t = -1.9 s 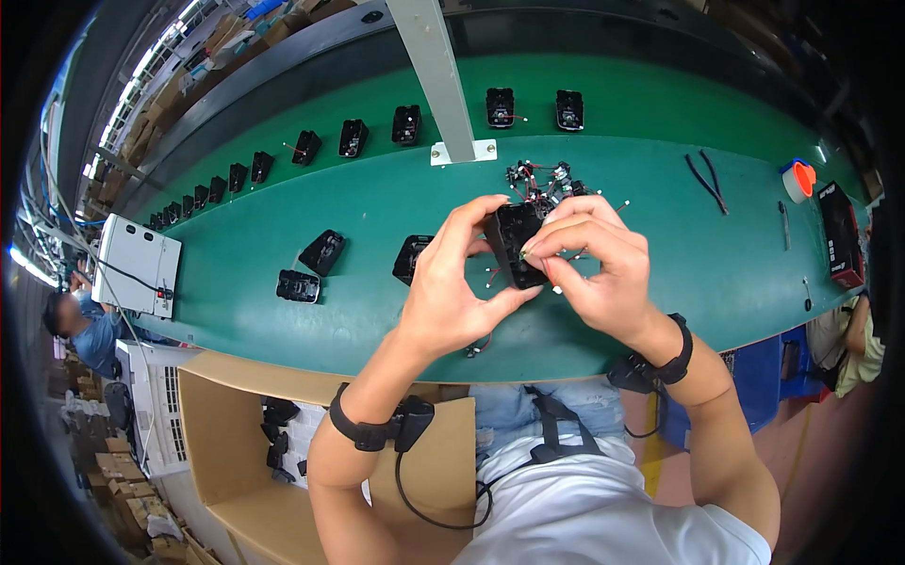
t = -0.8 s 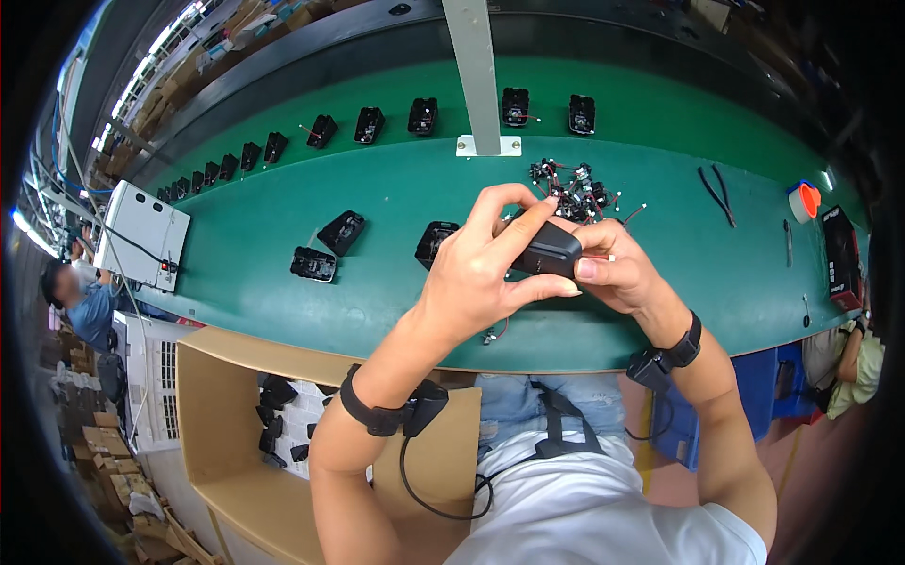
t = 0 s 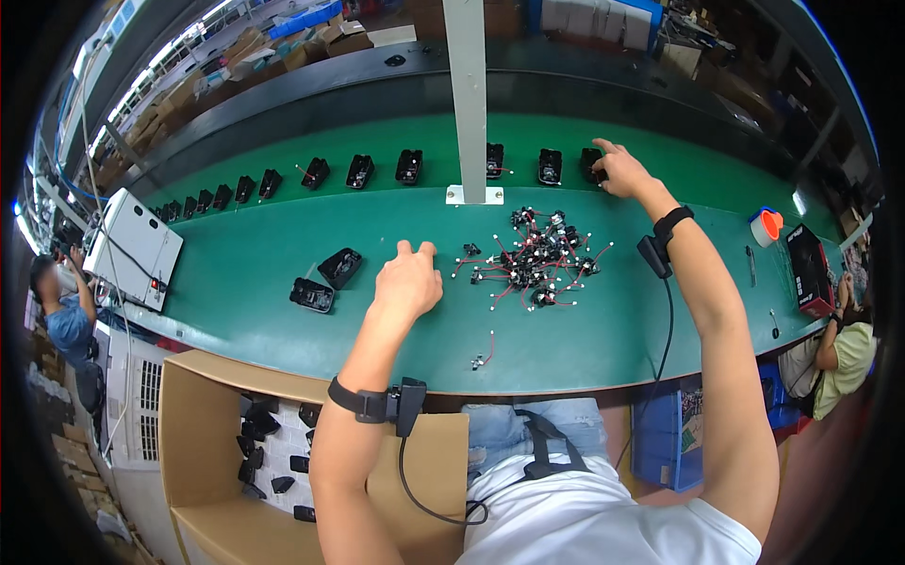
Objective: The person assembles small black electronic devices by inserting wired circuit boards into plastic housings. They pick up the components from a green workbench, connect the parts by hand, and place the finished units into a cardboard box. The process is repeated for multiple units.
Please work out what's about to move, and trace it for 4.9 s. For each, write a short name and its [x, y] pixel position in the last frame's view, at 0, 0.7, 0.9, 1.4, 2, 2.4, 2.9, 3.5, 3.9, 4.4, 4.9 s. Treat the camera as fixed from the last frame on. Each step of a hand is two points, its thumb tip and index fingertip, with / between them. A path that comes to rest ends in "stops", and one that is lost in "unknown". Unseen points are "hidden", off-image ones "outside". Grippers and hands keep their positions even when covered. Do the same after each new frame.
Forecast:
black plastic housing: [594, 165] [574, 165] stops
black plastic housing: [438, 265] [434, 252] [486, 256] [520, 275] [517, 281] [513, 298] [514, 299] [522, 306] [542, 298] [535, 284] [532, 235]
small wired circuit board: hidden [482, 227] [533, 238] [542, 272] [543, 291] [526, 316] [522, 315] hidden hidden hidden hidden
left hand: [437, 283]/[423, 251] [445, 278]/[426, 225] [491, 281]/[479, 217] [503, 307]/[525, 239] [490, 304]/[519, 263] [490, 312]/[520, 278] [491, 313]/[519, 284] [505, 307]/[526, 277] [531, 272]/[540, 272] [520, 258]/[524, 281] [478, 235]/[463, 213]
right hand: [609, 181]/[595, 171] [487, 236]/[473, 227] [540, 244]/[535, 232] [549, 284]/[547, 274] [550, 296]/[549, 288] [535, 319]/[536, 309] [533, 320]/[537, 310] [539, 349]/[534, 325] [585, 309]/[549, 313] [573, 277]/[529, 276] [552, 265]/[547, 258]

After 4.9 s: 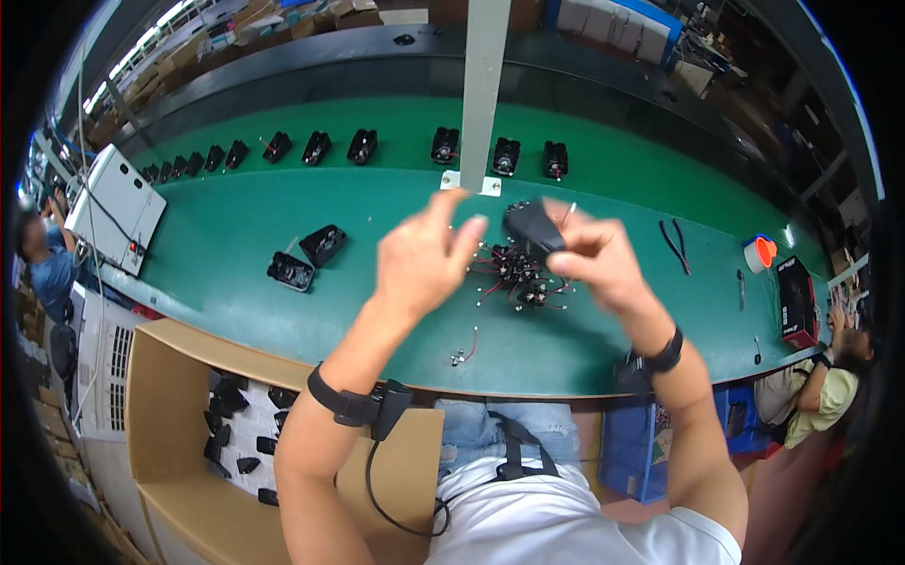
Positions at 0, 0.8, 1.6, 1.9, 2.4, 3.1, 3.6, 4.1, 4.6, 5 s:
black plastic housing: [533, 230] [588, 165] stops
black plastic housing: [322, 244] [441, 260] [495, 264] [506, 267] [518, 272] [527, 262] [522, 267] [509, 274] [514, 266] [509, 265]
small wired circuit board: hidden hidden [522, 221] [525, 233] [539, 241] [529, 274] [527, 289] [502, 292] hidden hidden
left hand: [473, 224]/[459, 199] [451, 292]/[444, 233] [495, 288]/[507, 229] [500, 297]/[513, 236] [510, 303]/[544, 248] [524, 293]/[521, 227] [474, 215]/[530, 276] [472, 217]/[519, 263] [473, 211]/[512, 261] [486, 222]/[501, 277]
right hand: [549, 265]/[544, 256] [547, 206]/[533, 185] [526, 225]/[511, 215] [531, 236]/[517, 222] [544, 242]/[539, 214] [538, 272]/[542, 241] [531, 291]/[541, 281] [515, 300]/[519, 281] [511, 312]/[515, 279] [509, 313]/[504, 282]

